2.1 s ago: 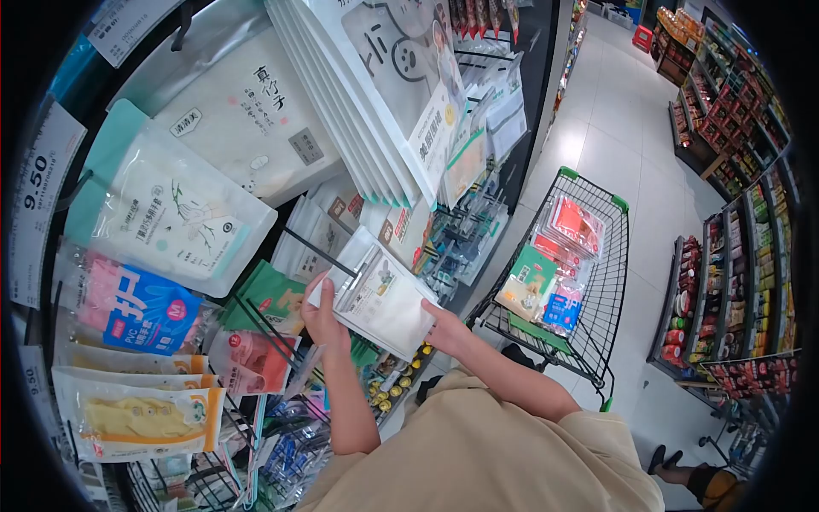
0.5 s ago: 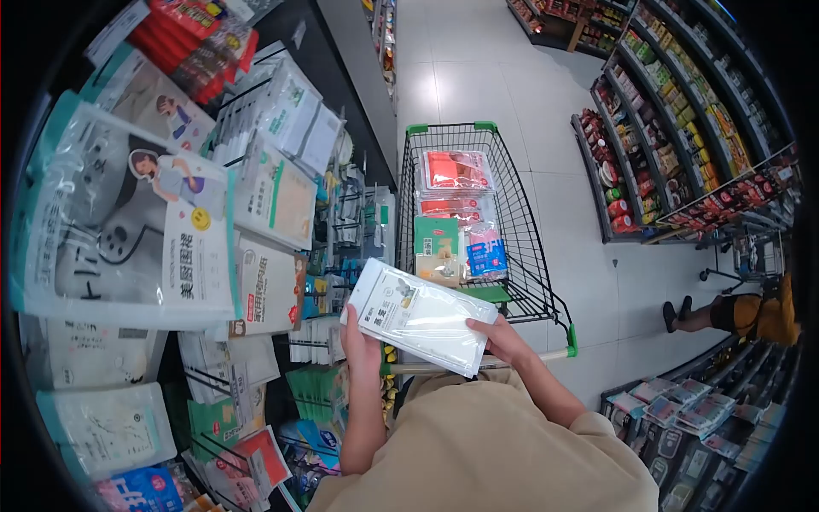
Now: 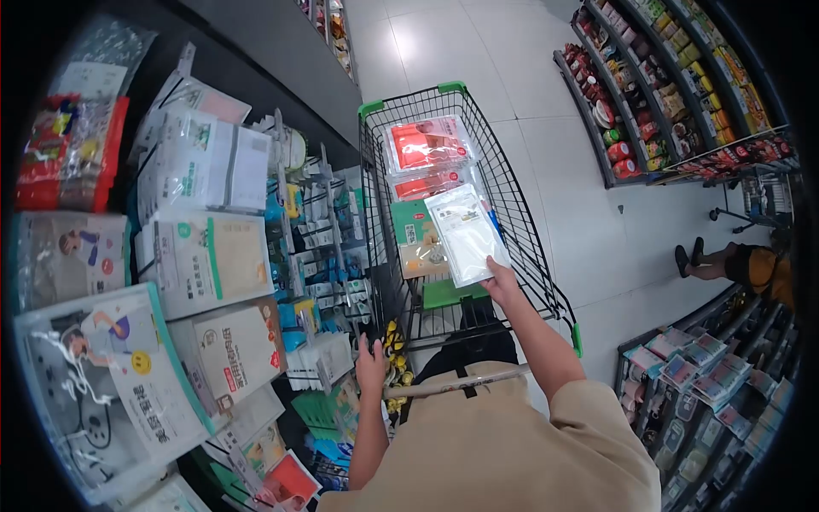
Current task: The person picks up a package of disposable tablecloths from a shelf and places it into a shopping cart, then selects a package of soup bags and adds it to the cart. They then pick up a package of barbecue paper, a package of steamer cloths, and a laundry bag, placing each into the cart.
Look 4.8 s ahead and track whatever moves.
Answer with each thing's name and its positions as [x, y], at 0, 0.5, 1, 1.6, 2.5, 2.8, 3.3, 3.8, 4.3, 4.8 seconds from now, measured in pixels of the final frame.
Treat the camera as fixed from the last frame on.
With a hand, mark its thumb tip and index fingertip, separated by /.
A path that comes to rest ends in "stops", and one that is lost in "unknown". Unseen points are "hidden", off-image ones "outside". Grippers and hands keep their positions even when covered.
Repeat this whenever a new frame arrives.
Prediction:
white soup bag packages: [466, 234] [467, 193] [469, 199] [444, 219] stops
black and green shopping cart: [448, 218] [440, 207] [441, 204] [448, 204] [429, 185] [427, 181] [430, 163] [425, 146] [414, 134] [408, 132]
left hand: [379, 342]/[364, 331] [376, 339]/[370, 333] [376, 340]/[369, 336] [374, 330]/[372, 327] [363, 310]/[355, 300] [367, 309]/[355, 294] [371, 293]/[360, 275] [380, 276]/[368, 262] [375, 255]/[360, 243] [315, 297]/[309, 289]
right hand: [488, 258]/[486, 253] [491, 240]/[487, 240] [494, 248]/[492, 250] [494, 290]/[495, 279] [485, 252]/[486, 245] [482, 245]/[482, 235] [482, 223]/[483, 218] [487, 196]/[486, 190] [478, 175]/[479, 170] [476, 175]/[475, 169]

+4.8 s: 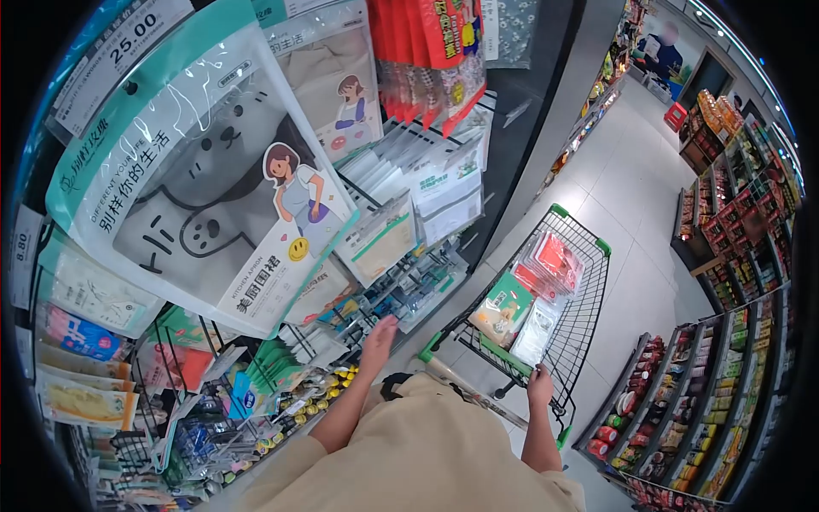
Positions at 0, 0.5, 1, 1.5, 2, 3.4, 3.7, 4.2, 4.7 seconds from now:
barbecue paper packages: [320, 289] [312, 295] [304, 301] [296, 306] [300, 308] [310, 312] [312, 313] [316, 318] [324, 329]
left hand: [392, 329]/[392, 318] [298, 323]/[274, 313] [291, 322]/[263, 314] [296, 338]/[271, 326] [296, 335]/[276, 321] [287, 328]/[285, 322] [284, 324]/[285, 318] [291, 331]/[293, 326] [291, 337]/[282, 325]
right hand: [535, 371]/[537, 367] [539, 367]/[540, 362] [473, 324]/[473, 312] [347, 295]/[346, 280] [351, 282]/[351, 274] [345, 271]/[345, 265] [343, 266]/[344, 257] [336, 280]/[335, 269] [339, 296]/[337, 284]

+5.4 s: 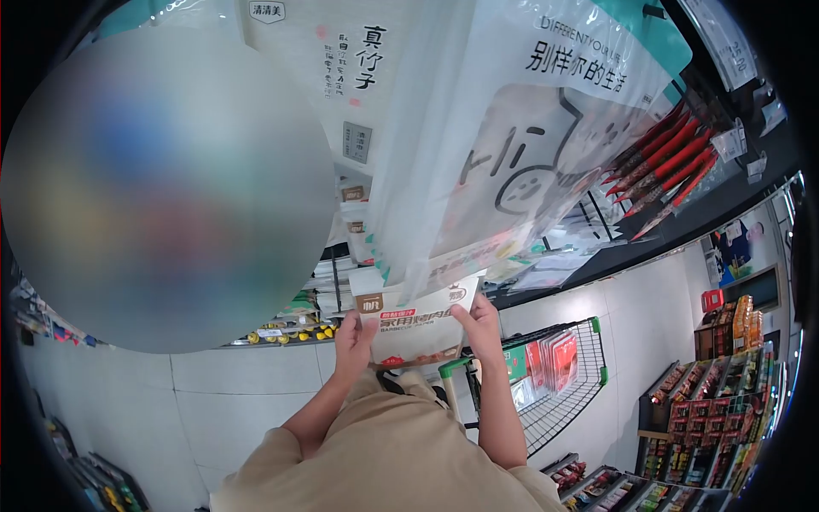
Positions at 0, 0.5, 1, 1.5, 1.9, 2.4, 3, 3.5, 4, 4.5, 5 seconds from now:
barbecue paper packages: [416, 323] [447, 336] [532, 378] [540, 401] [529, 399] [515, 397] stops
barbecue paper packages: [358, 230] [358, 230] [358, 230] [358, 230] [358, 230] [358, 230] [358, 230] [358, 230] [364, 239] [387, 242] [393, 252]
left hand: [372, 322]/[373, 314] [410, 332]/[412, 326] [520, 349]/[520, 348] [521, 392]/[519, 385] [518, 391]/[519, 383] [499, 391]/[499, 382] [511, 387]/[509, 379] [486, 353]/[491, 346] [368, 272]/[347, 245] [360, 262]/[347, 240] [359, 265]/[347, 248]
right hand: [453, 307]/[453, 293] [462, 370]/[462, 349] [529, 405]/[527, 396] [535, 418]/[533, 414] [521, 412]/[518, 417] [509, 417]/[513, 419] [501, 419]/[506, 419] [519, 378]/[518, 371] [436, 275]/[443, 255] [439, 265]/[443, 252] [437, 263]/[438, 256]

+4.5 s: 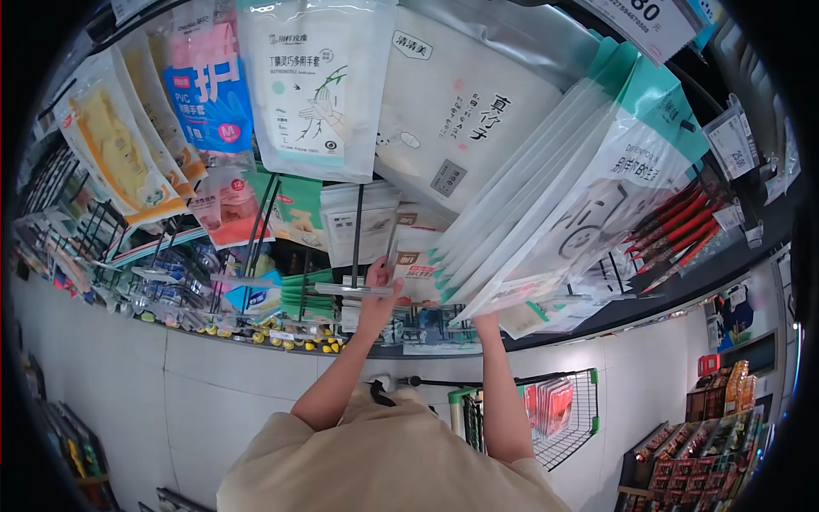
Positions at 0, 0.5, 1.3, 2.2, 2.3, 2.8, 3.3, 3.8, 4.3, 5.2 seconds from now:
barbecue paper packages: [420, 269] [425, 279] [437, 338] [453, 363] [462, 367] [517, 413] [533, 438] [518, 436] [503, 438] [521, 440]
black and green shopping cart: [535, 416] [535, 416] [535, 416] [535, 416] [535, 416] [535, 416] [525, 429] [514, 420] [517, 421] [528, 422]
left hand: [402, 281]/[391, 260] [401, 284]/[391, 267] [405, 328]/[404, 318] [422, 345]/[423, 336] [432, 346]/[434, 337] [486, 399]/[485, 393] [525, 425]/[521, 421] [511, 425]/[508, 422] [491, 428]/[490, 419] [503, 401]/[508, 393]
right hand: [467, 297]/[472, 286] [468, 295]/[469, 289] [476, 330]/[484, 326] [458, 391]/[460, 375] [462, 395]/[463, 381] [512, 439]/[509, 429] [507, 480]/[511, 479] [526, 480]/[533, 485] [525, 481]/[531, 484] [534, 478]/[548, 479]

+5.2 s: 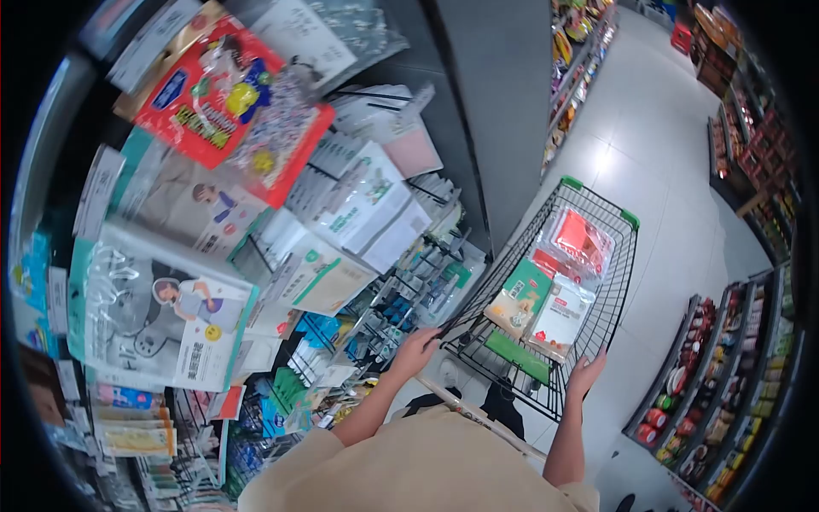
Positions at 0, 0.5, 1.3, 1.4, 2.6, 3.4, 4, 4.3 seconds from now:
steamer cloth packages: [320, 278] [320, 278] [322, 284] [324, 284] [341, 313] [412, 332] [560, 313] [555, 300]
left hand: [437, 343]/[439, 330] [421, 349]/[434, 335] [306, 312]/[294, 301] [306, 310]/[298, 303] [313, 325]/[315, 311] [383, 325]/[390, 312] [447, 332]/[439, 317] [444, 327]/[440, 317]
right hand: [588, 357]/[605, 346] [498, 367]/[504, 355] [482, 366]/[488, 347] [481, 368]/[487, 351] [400, 358]/[413, 333] [456, 362]/[454, 344] [565, 345]/[561, 342] [554, 326]/[550, 325]

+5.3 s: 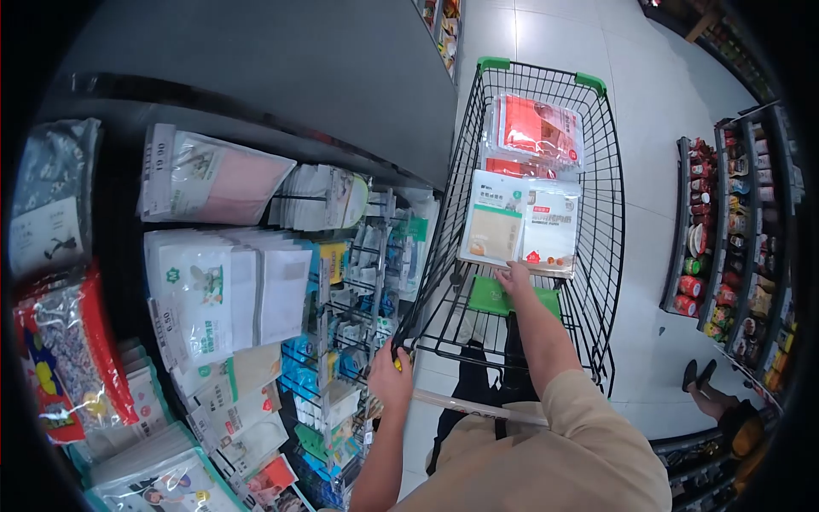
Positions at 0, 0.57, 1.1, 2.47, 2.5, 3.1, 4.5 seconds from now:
steamer cloth packages: [241, 374] [241, 374] [238, 368] [255, 380] [255, 381] [265, 409] [436, 331]
left hand: [400, 350]/[389, 341] [361, 386]/[350, 374] [237, 397]/[224, 391] [236, 397]/[232, 384] [236, 397]/[231, 385] [237, 432]/[233, 412] [370, 362]/[361, 337]
right hand: [505, 260]/[509, 257] [431, 331]/[423, 319] [341, 407]/[327, 400] [340, 399]/[325, 388] [341, 398]/[326, 387] [303, 424]/[298, 401] [495, 362]/[495, 337]

